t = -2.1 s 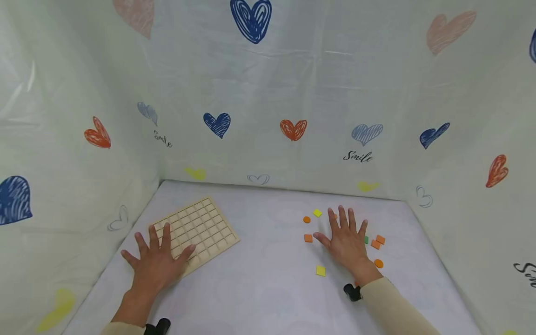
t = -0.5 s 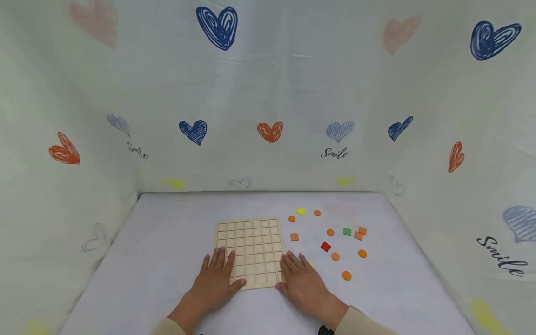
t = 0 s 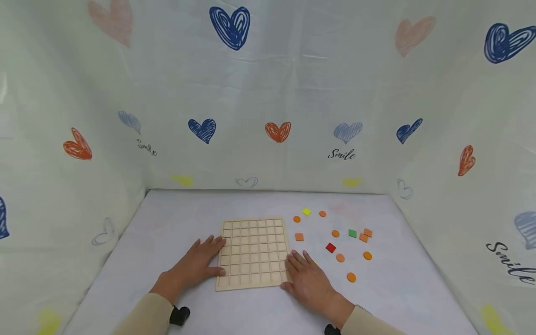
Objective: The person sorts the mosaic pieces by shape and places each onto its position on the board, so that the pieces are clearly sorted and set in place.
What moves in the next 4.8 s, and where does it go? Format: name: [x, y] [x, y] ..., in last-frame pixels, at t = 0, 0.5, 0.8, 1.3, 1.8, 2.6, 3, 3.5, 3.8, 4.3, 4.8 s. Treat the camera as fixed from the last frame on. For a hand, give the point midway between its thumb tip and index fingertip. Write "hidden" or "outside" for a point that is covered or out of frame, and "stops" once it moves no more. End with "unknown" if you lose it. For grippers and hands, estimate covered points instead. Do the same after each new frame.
right hand: [281, 276] [282, 278] [284, 281] [284, 280] [285, 279] [298, 269] [339, 260] [352, 277] [348, 275] stops

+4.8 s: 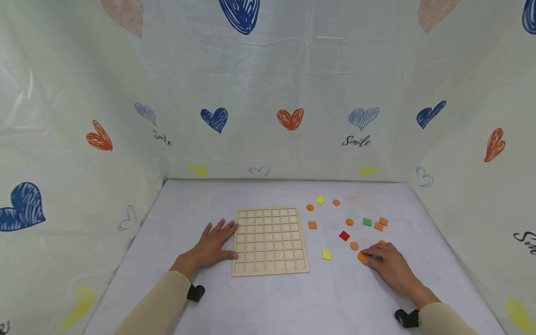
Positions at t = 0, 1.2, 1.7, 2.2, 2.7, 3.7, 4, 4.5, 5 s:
orange round piece: [363, 257] [333, 224] [310, 215] [286, 211] [266, 213] [242, 225] [240, 228] stops
right hand: [362, 260] [332, 226] [309, 217] [284, 214] [262, 216] [238, 227] stops

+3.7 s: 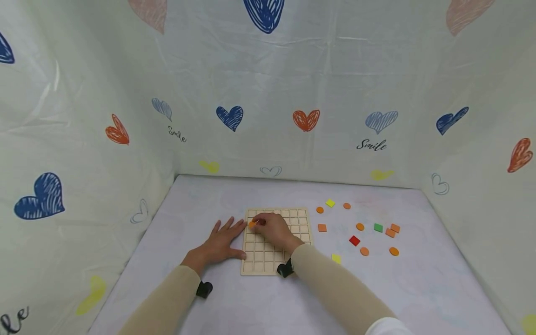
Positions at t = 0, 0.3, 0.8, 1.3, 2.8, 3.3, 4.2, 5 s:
right hand: [248, 226] [246, 229] [246, 229] [246, 230] [262, 216] [288, 213] [368, 229] [393, 252]

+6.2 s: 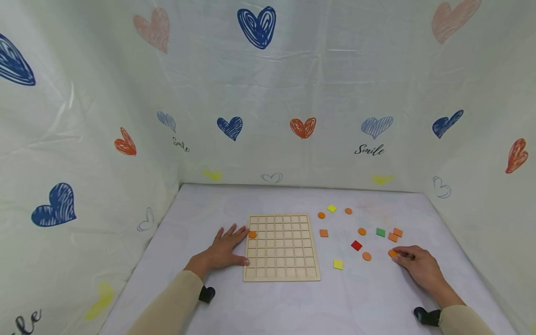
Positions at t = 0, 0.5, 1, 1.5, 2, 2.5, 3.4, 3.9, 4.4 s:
orange round piece: [393, 253] [391, 252] [387, 245] [368, 231] [341, 220] [311, 216] [272, 226] [267, 230] [263, 233]
right hand: [396, 256] [395, 255] [389, 248] [369, 233] [340, 222] [310, 219] [269, 229] [264, 232] [259, 235]

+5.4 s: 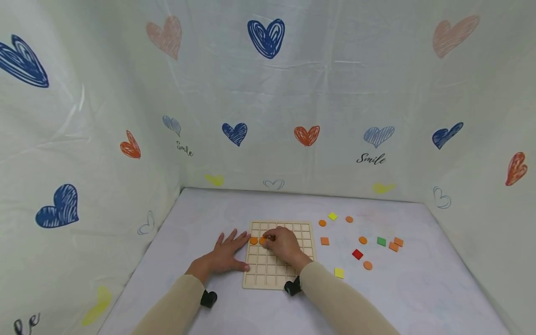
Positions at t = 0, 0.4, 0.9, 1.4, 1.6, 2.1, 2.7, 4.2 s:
pale orange round piece: [368, 265] [368, 265] [368, 265] [368, 265] [368, 265] [368, 265] [368, 264] [361, 249]
right hand: [260, 243] [270, 236] [309, 243] [355, 256] [364, 262] [367, 267] [367, 266] [359, 250]

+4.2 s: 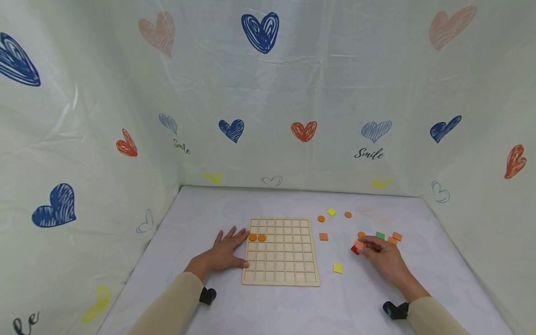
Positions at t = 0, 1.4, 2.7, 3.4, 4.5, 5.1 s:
pale orange round piece: [359, 245] [298, 223] [275, 233] [273, 237] stops
right hand: [358, 246] [295, 225] [271, 235] [269, 239] [269, 236] [278, 228]

